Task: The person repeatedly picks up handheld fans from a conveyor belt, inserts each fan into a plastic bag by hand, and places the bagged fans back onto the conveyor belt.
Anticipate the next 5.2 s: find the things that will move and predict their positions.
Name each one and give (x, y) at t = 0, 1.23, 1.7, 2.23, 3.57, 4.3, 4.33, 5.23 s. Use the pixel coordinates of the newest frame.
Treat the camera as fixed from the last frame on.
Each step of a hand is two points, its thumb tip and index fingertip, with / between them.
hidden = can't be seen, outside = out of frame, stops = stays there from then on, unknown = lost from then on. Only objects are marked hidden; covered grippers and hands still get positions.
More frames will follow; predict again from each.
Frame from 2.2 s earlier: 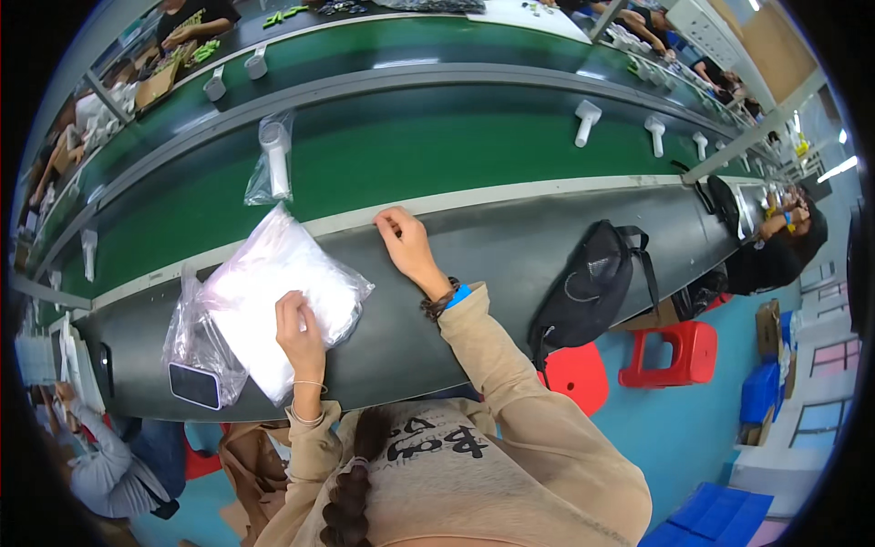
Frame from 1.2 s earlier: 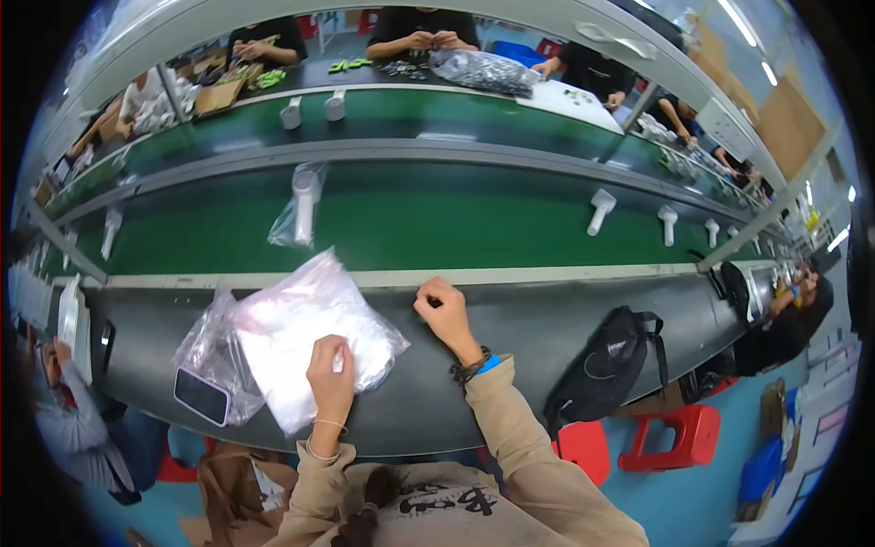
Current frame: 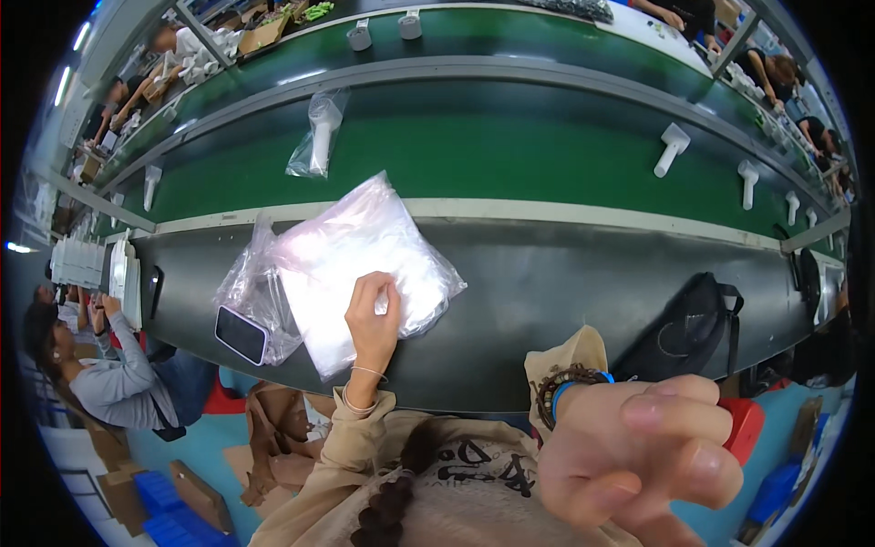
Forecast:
white handheld fan: (671, 148) (671, 148) (671, 148) (671, 148) (671, 148) (566, 135) (571, 137) (408, 267)
left hand: (390, 286)/(389, 279) (390, 287)/(389, 280) (392, 286)/(391, 279) (385, 287)/(384, 280) (391, 283)/(391, 276) (386, 302)/(385, 281) (389, 298)/(390, 276) (381, 275)/(392, 245)

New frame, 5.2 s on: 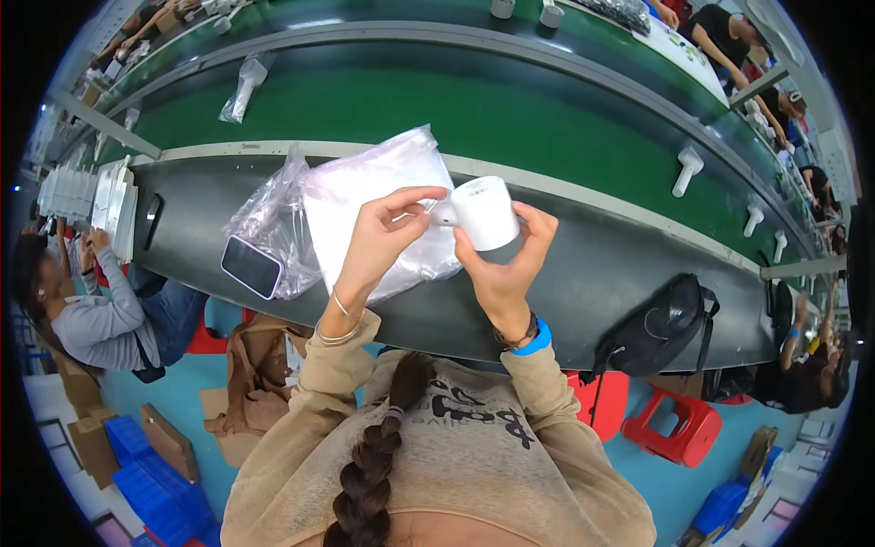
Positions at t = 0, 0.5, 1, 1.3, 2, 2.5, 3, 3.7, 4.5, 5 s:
white handheld fan: (476, 212) (439, 204) (466, 230) (460, 230) (520, 108) (394, 69) stops
white handheld fan: (688, 168) (688, 168) (688, 168) (688, 168) (688, 168) (688, 168) (641, 156) (500, 232) (449, 235) (481, 246)
clear plastic bag: (424, 246) (423, 233) (461, 240) (457, 236) (514, 114) (385, 71) stops
clear plastic bag: hidden hidden hidden hidden hidden hidden hidden (443, 249) (438, 250) (477, 243)
left hand: (426, 219)/(441, 193) (408, 189)/(426, 166) (421, 175)/(443, 166) (434, 177)/(454, 168) (449, 243)/(450, 231) (434, 245)/(438, 235) (436, 242)/(435, 231) (429, 220)/(424, 196) (416, 183)/(413, 149) (432, 169)/(434, 151)
right hand: (461, 233)/(515, 200) (443, 225)/(442, 171) (487, 182)/(487, 186) (485, 188)/(482, 159) (537, 66)/(546, 69) (568, 97)/(583, 89) (630, 135)/(646, 123) (499, 245)/(541, 218) (459, 240)/(459, 197) (504, 167)/(505, 170)

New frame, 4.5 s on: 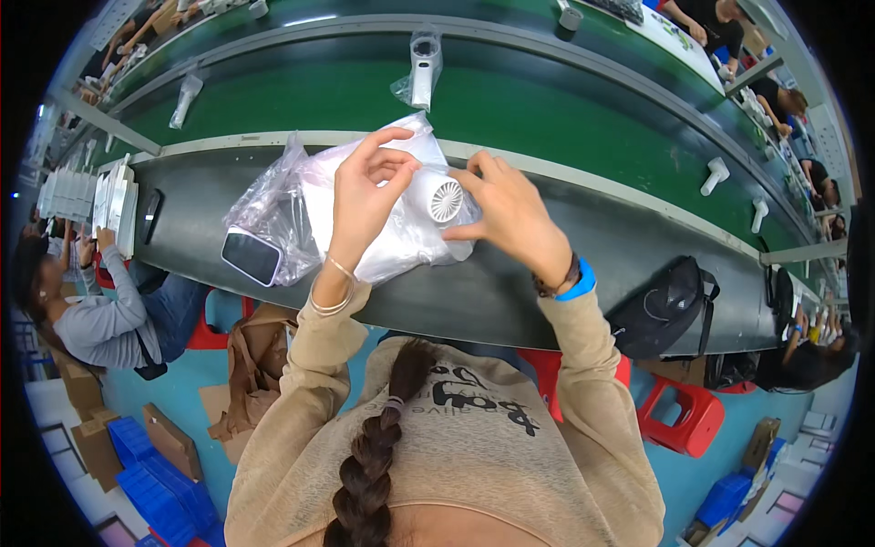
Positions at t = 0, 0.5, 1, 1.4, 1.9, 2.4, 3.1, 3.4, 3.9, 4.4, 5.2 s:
white handheld fan: (444, 202) (475, 204) (513, 82) (494, 76) stops
white handheld fan: (715, 175) (715, 175) (715, 175) (715, 175) (715, 175) (715, 175) (685, 152) (668, 161) (518, 129) (463, 202) (435, 199)
clear plastic bag: (435, 219) (472, 208) (509, 89) (490, 80) stops
clear plastic bag: hidden hidden hidden hidden hidden hidden hidden hidden (445, 219) (422, 228) (442, 221)
left hand: (413, 165)/(410, 133) (429, 153)/(430, 136) (447, 238)/(447, 220) (438, 234)/(437, 228) (424, 220)/(426, 213) (420, 222)/(417, 213) (407, 219)/(416, 215) (419, 220)/(413, 208) (425, 228)/(431, 196) (415, 228)/(424, 189) (399, 192)/(425, 164)
right hand: (457, 222)/(456, 178) (499, 148)/(500, 151) (530, 42)/(532, 46) (527, 93)/(537, 82) (535, 165)/(533, 160) (532, 165)/(531, 161) (659, 130)/(667, 124) (676, 145)/(693, 135) (533, 141)/(564, 104) (469, 235)/(518, 210) (459, 217)/(460, 190)

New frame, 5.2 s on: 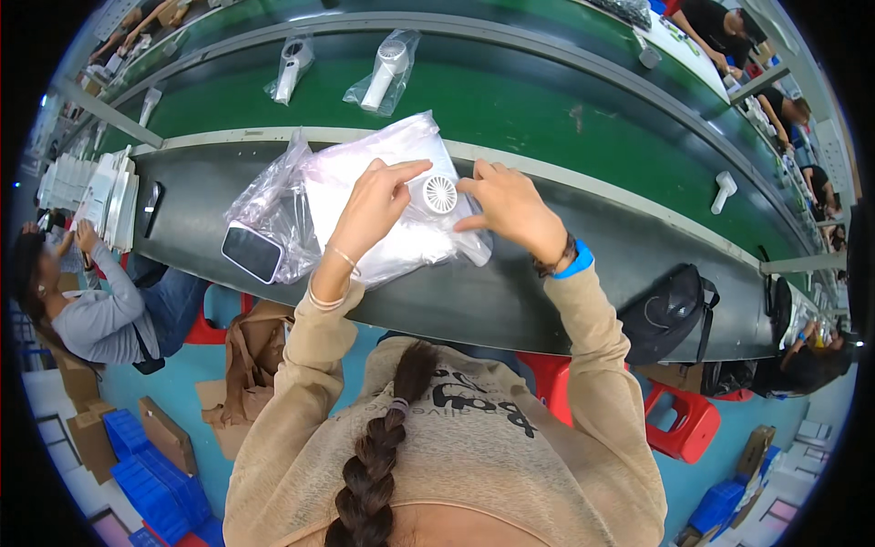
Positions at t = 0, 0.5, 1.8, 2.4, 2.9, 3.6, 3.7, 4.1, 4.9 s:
white handheld fan: (444, 202) (471, 222) (387, 69) stops
white handheld fan: (723, 190) (723, 190) (723, 190) (723, 190) (723, 190) (723, 190) (723, 190) (723, 190) (666, 147)
clear plastic bag: (448, 223) (467, 229) (383, 73) stops
left hand: (403, 191)/(430, 164) (430, 175)/(453, 152) (446, 238)/(438, 225) (434, 229)/(435, 223) (445, 234)/(441, 227) (435, 221)/(433, 211) (433, 220)/(431, 208) (435, 231)/(433, 214) (425, 230)/(420, 204)
right hand: (462, 218)/(464, 191) (478, 207)/(480, 205) (512, 157)/(512, 145) (504, 177)/(499, 172) (503, 177)/(499, 174) (504, 177)/(498, 174) (504, 178)/(498, 174) (503, 178)/(497, 175) (634, 124)/(651, 120)

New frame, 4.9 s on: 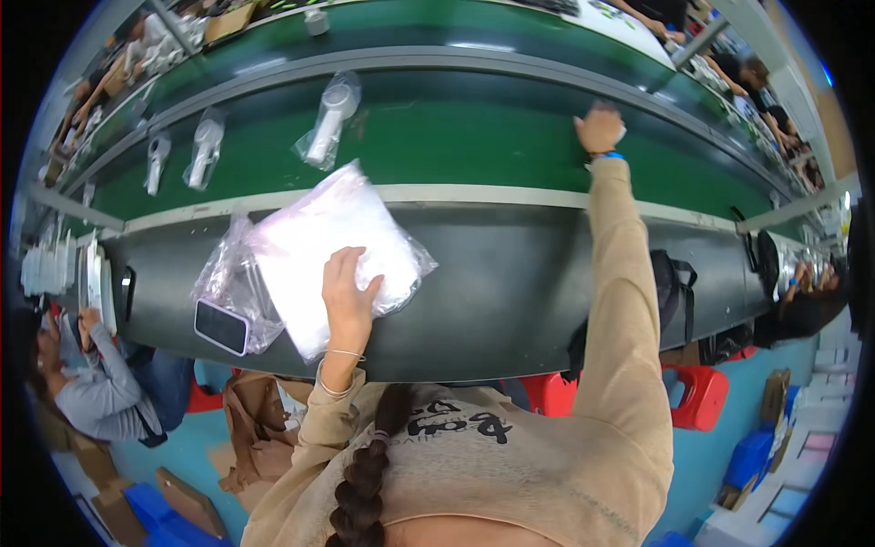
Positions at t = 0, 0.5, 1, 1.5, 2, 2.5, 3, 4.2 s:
white handheld fan: (612, 134) (520, 129) (285, 324) (251, 338) (291, 323) (440, 117) (387, 134) (387, 134)
clear plastic bag: hidden (365, 274) (333, 300) (303, 319) (327, 303) (436, 126) (383, 140) (383, 140)
left hand: (375, 276)/(363, 252) (366, 260)/(371, 248) (348, 259)/(357, 243) (333, 236)/(345, 219) (344, 203)/(354, 187) (393, 281)/(397, 271) (395, 279)/(390, 269) (373, 258)/(371, 255)
right hand: (578, 116)/(595, 108) (563, 116)/(576, 101) (409, 276)/(455, 250) (374, 269)/(357, 228) (407, 196)/(410, 196) (468, 56)/(475, 57) (476, 163)/(478, 152) (468, 187)/(469, 181)

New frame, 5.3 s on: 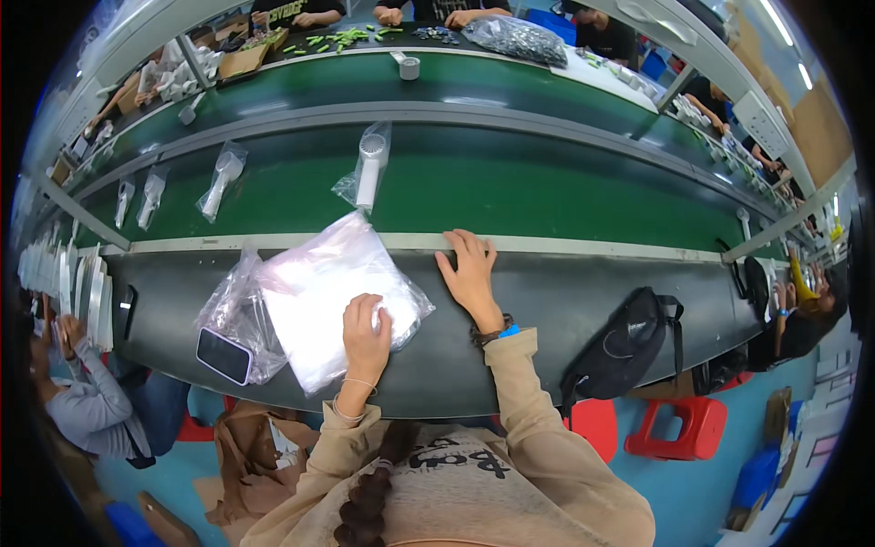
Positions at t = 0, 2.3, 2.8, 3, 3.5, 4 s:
right hand: (439, 256)/(448, 233) (467, 245)/(465, 235) (456, 249)/(462, 228) (453, 249)/(464, 225) stops

